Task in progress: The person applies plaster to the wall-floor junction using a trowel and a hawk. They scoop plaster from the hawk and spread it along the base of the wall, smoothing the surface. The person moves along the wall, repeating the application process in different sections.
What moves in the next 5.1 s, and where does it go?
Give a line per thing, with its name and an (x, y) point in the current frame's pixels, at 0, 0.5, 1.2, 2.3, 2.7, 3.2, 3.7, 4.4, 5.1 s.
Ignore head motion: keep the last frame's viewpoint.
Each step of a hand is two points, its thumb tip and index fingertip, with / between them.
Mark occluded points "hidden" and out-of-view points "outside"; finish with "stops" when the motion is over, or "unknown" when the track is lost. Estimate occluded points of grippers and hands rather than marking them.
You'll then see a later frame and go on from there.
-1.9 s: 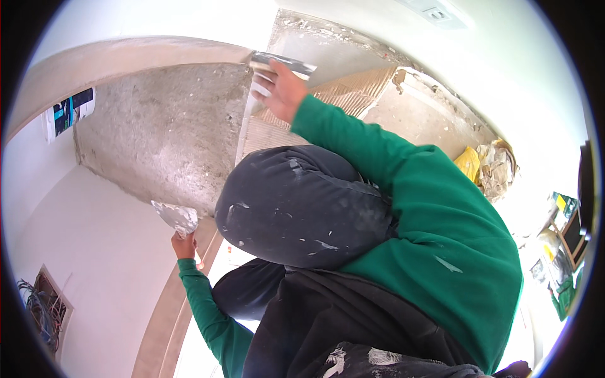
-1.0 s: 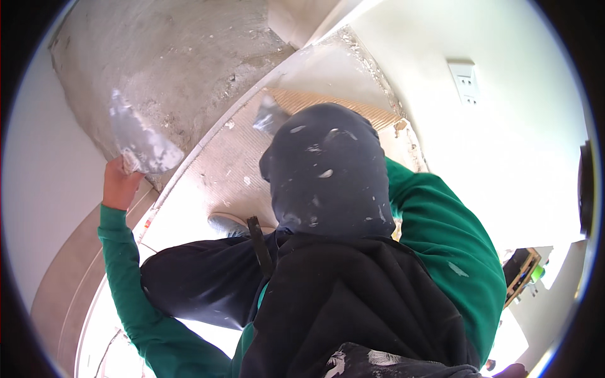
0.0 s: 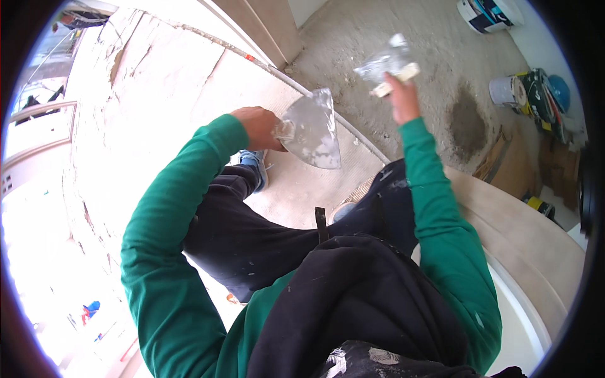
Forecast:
putty knife with red-tipped wooden handle: (301, 129) (135, 107) (159, 63) (112, 124) (112, 113) (135, 105) (101, 126) hidden outside
rectangular steel scraper: (388, 68) (315, 96) (196, 50) (122, 110) (137, 96) (154, 94) (143, 148) hidden outside
left hand: (282, 147)/(272, 135) (156, 95)/(165, 87) (170, 55)/(173, 53) (104, 108)/(112, 103) (109, 100)/(117, 98) (133, 92)/(142, 93) (113, 125)/(128, 138) unknown
right hand: (385, 76)/(384, 73) (322, 99)/(326, 93) (204, 76)/(217, 67) (272, 84)/(282, 80) (270, 86)/(279, 74) (250, 101)/(259, 92) (98, 199)/(116, 181) unknown

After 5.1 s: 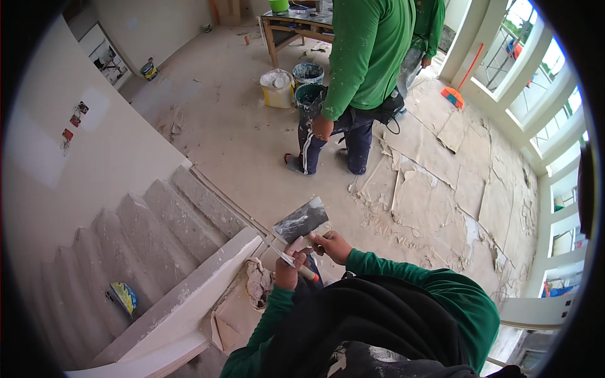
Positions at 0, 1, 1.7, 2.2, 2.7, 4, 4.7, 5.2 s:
putty knife with red-tipped wooden handle: (291, 261) hidden (235, 148) (199, 120) (181, 118) (150, 103) (124, 103) (142, 84)
left hand: (302, 254)/(300, 240) (236, 205)/(230, 210) (242, 144)/(243, 150) (203, 121)/(199, 126) (187, 113)/(188, 118) (152, 99)/(153, 102) (127, 99)/(128, 101) (143, 80)/(145, 80)
right hand: (313, 238)/(314, 247) (353, 142)/(354, 145) (335, 112)/(335, 112) (280, 79)/(282, 82) (205, 67)/(207, 69) (151, 57)/(152, 58) (141, 72)/(143, 72) (126, 87)/(127, 85)

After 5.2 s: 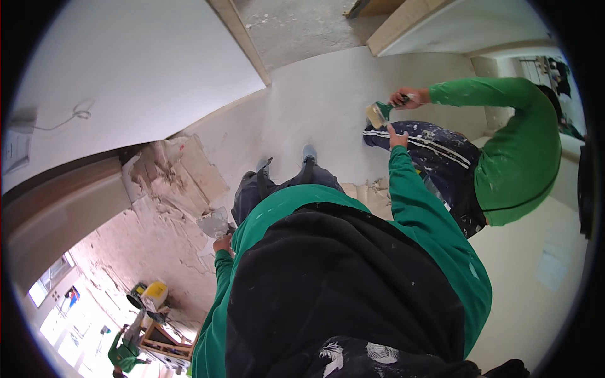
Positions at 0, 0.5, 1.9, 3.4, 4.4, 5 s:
putty knife with red-tipped wooden handle: (216, 228) (242, 272) (221, 305) (131, 300) (86, 274) (58, 245)
rectangular steel scraper: hidden (253, 270) hidden hidden hidden (56, 240)
green-handled paintbrush: (384, 111) (428, 88) (119, 295) (90, 244) (63, 217) (73, 204)
left hand: (230, 234)/(227, 238) (253, 276)/(253, 277) (218, 300)/(222, 298) (128, 297)/(132, 299) (86, 273)/(88, 274) (58, 245)/(59, 245)
right hand: (386, 126)/(405, 129) (412, 90)/(411, 100) (118, 319)/(114, 317) (86, 265)/(86, 261) (55, 234)/(55, 230) (61, 216)/(62, 212)

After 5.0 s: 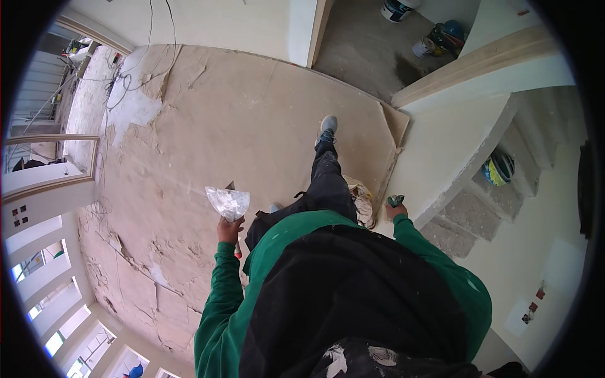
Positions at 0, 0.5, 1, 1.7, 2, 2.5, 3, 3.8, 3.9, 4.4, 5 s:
putty knife with red-tipped wooden handle: (230, 210) (253, 151) (241, 104) (238, 131) (232, 127) (236, 123) (237, 121) (239, 114) stops
rectangular steel scraper: (230, 187) (249, 129) (239, 90) (229, 116) (230, 114) (233, 109) (234, 105) (239, 100) stops
green-handled paintbrush: (394, 201) (337, 74) (267, 55) (277, 72) (267, 61) (284, 64) (297, 70) (306, 76) (311, 76) stops
left hand: (241, 218)/(236, 214) (267, 151)/(264, 151) (249, 103)/(248, 103) (236, 120)/(231, 124) (235, 120)/(229, 124) (236, 114)/(230, 118) (237, 112)/(232, 116) (242, 106)/(235, 110) stops
right hand: (385, 203)/(392, 197) (333, 79)/(333, 73) (269, 58)/(268, 56) (281, 70)/(281, 69) (270, 63)/(268, 61) (288, 70)/(287, 68) (300, 76)/(298, 73) (308, 79)/(309, 77) (312, 80)/(314, 78) (312, 75)/(312, 74) (316, 73)/(314, 71)

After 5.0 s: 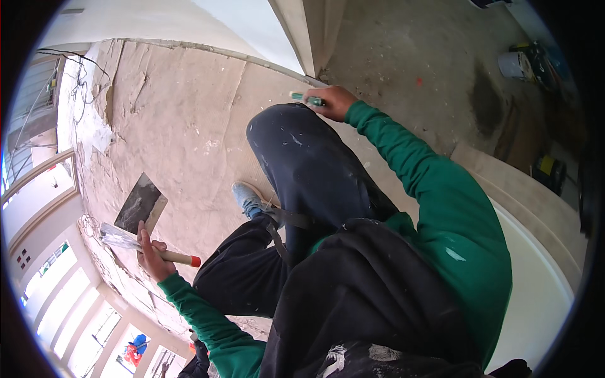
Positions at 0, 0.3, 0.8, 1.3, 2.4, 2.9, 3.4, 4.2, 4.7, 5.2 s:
putty knife with red-tipped wooden handle: (143, 248) (145, 248) (151, 254) (145, 241) (136, 233) (138, 236) (134, 231) (134, 227) (138, 240) (142, 237)
rectangular steel scraper: (141, 206) (147, 211) (146, 214) (147, 202) (148, 194) (150, 194) (143, 188) (146, 186) (145, 198) (144, 194)
green-handled paintbrush: (305, 97) (220, 53) (260, 79) (309, 89) (406, 120) (428, 154) (438, 137) (451, 144) (405, 164) (374, 96)
left hand: (143, 230)/(142, 222) (150, 232)/(149, 225) (149, 241)/(149, 233) (144, 229)/(144, 220) (139, 222)/(140, 210) (140, 221)/(140, 209) (148, 226)/(136, 205) (147, 227)/(136, 202) (141, 224)/(140, 210) (147, 224)/(145, 213)
right hand: (312, 104)/(311, 97) (224, 59)/(226, 51) (262, 87)/(261, 82) (317, 100)/(310, 92) (397, 143)/(401, 136) (436, 171)/(438, 165) (452, 146)/(452, 147) (443, 157)/(448, 152) (432, 162)/(432, 155) (373, 111)/(376, 103)

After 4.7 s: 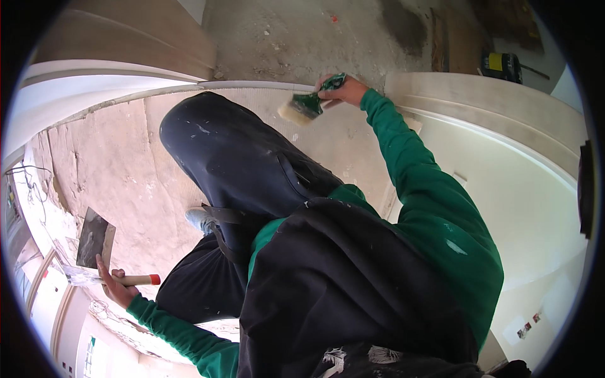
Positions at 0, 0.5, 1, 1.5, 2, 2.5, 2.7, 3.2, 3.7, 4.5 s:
putty knife with red-tipped wooden handle: (104, 280) (107, 276) (114, 285) (116, 286) (121, 292) stops
rectangular steel scraper: (95, 240) (94, 237) (100, 249) (100, 249) (107, 256) stops
green-handled paintbrush: (310, 102) (243, 60) (193, 94) (201, 85) hidden hidden hidden hidden (226, 112) (226, 112)
left hand: (99, 262)/(97, 254) (104, 261)/(102, 255) (110, 270)/(109, 266) (113, 272)/(112, 267) (115, 278)/(115, 273) stops
right hand: (327, 83)/(325, 77) (243, 70)/(242, 62) (197, 93)/(195, 93) (199, 92)/(204, 85) (197, 85)/(204, 81) (200, 81)/(204, 81) (200, 82)/(203, 81) (195, 85)/(195, 80) (195, 87)/(194, 79) (195, 82)/(208, 80)

